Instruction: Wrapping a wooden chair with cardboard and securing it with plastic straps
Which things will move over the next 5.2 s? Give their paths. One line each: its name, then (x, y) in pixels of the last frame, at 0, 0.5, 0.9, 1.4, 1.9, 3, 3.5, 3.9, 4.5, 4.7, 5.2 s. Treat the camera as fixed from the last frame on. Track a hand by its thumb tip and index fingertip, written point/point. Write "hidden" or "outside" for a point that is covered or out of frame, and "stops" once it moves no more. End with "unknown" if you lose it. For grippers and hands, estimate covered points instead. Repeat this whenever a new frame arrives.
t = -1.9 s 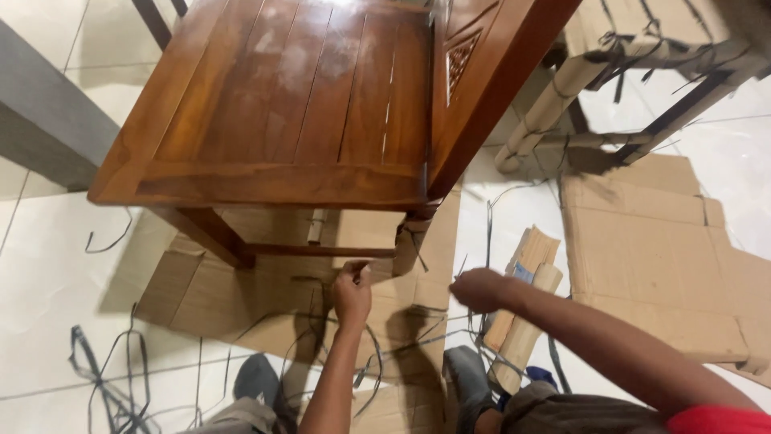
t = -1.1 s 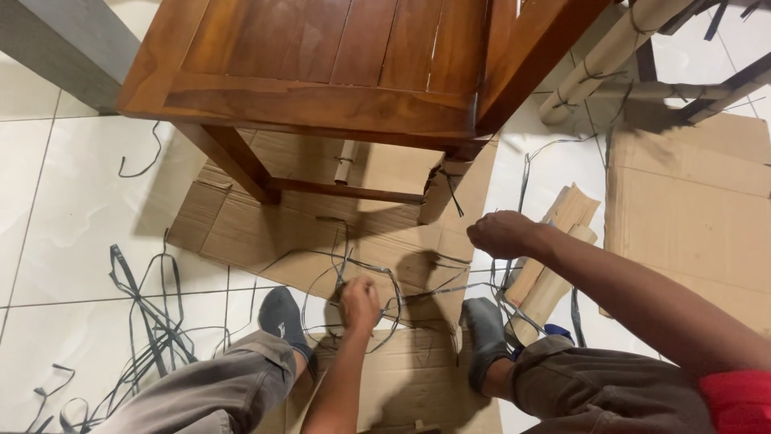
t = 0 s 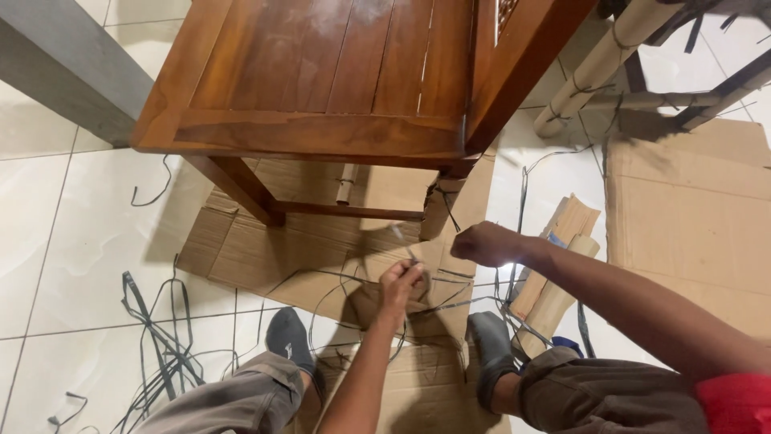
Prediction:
short black plastic strap: (408, 254) (462, 265) (490, 193) (442, 192) (440, 199) (442, 219) (444, 225) (447, 228) (450, 229) stops
left hand: (422, 266)/(419, 263) (464, 276)/(464, 271) (422, 224)/(416, 218) (426, 191)/(430, 191) (421, 197)/(422, 199) (436, 219)/(434, 222) (438, 219)/(438, 222) (450, 222)/(448, 225) (450, 227)/(449, 226) (451, 229)/(448, 227) (458, 240)/(458, 238)
right hand: (455, 254)/(460, 258) (458, 243)/(457, 252) (507, 210)/(504, 209) (466, 186)/(464, 189) (463, 194)/(464, 199) (455, 224)/(451, 232) (457, 229)/(455, 234) (456, 237)/(459, 243) (456, 232)/(454, 231) (458, 236)/(453, 230) (463, 231)/(459, 227)

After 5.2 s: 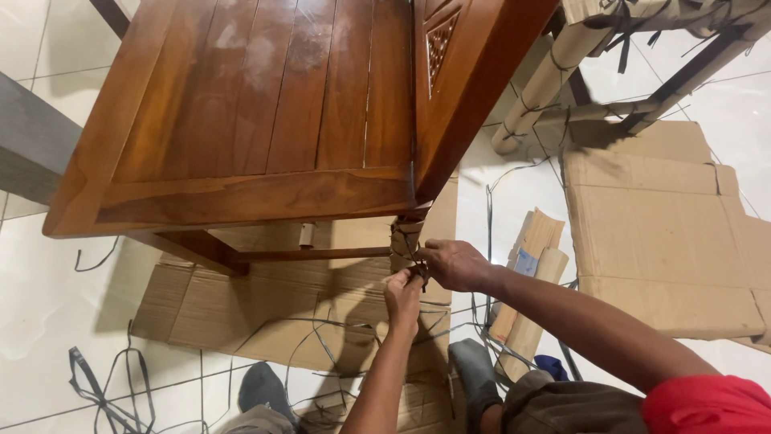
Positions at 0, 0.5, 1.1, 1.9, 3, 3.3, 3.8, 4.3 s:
short black plastic strap: (418, 266) (412, 258) (409, 258) (416, 262) (409, 252) (411, 254) (408, 253) (414, 257)
left hand: (424, 277)/(424, 274) (412, 266)/(414, 267) (391, 260)/(404, 260) (420, 275)/(418, 268) (405, 272)/(412, 264) (408, 276)/(416, 271) (404, 268)/(404, 265) (422, 277)/(422, 269)
right hand: (429, 266)/(424, 262) (422, 261)/(426, 261) (421, 258)/(422, 261) (424, 259)/(421, 261) (432, 253)/(428, 253) (428, 253)/(426, 255) (425, 248)/(424, 258) (432, 259)/(430, 258)

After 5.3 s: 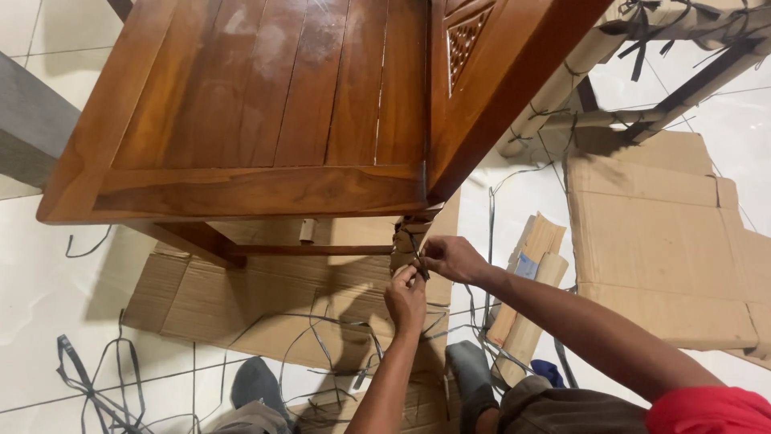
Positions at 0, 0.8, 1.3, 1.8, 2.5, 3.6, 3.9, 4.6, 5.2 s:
left hand: (420, 278)/(424, 272) (418, 276)/(415, 268) (418, 273)/(418, 270) (422, 272)/(422, 272) (414, 262)/(414, 260) (416, 260)/(415, 262) (417, 266)/(415, 262) (414, 268)/(416, 262) (410, 268)/(416, 262)

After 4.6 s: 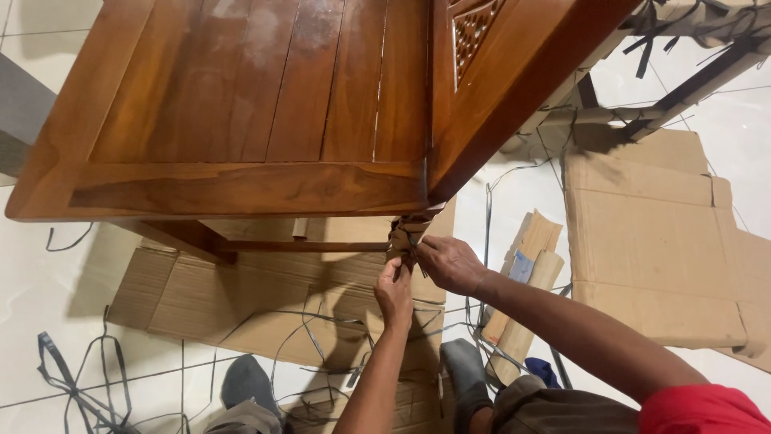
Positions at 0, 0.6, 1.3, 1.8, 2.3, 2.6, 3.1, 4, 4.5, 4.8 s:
right hand: (420, 256)/(424, 258) (418, 257)/(423, 258) (425, 264)/(420, 258) (424, 257)/(422, 256) (431, 248)/(435, 247) (429, 246)/(438, 246) (431, 245)/(440, 244) (425, 260)/(437, 257) (430, 265)/(438, 266) (431, 266)/(440, 268)

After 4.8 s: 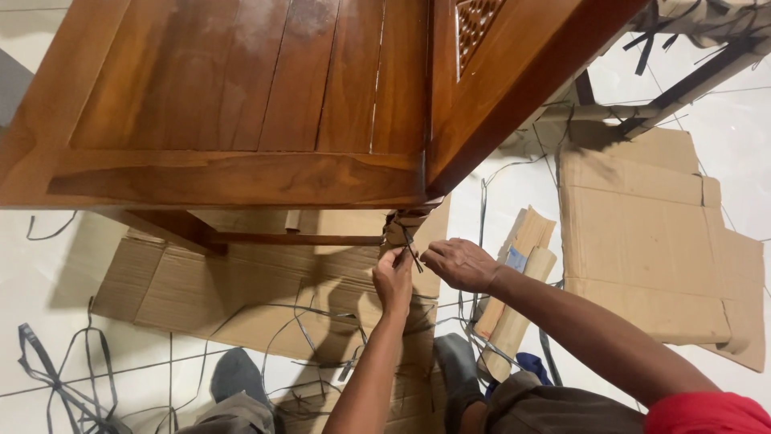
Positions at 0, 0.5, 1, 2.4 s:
left hand: (411, 252)/(410, 251) (400, 263)/(398, 262) (339, 318)/(343, 313) (346, 337)/(346, 337)
right hand: (426, 262)/(435, 264) (443, 272)/(447, 270) (461, 287)/(462, 285) (470, 285)/(470, 286)

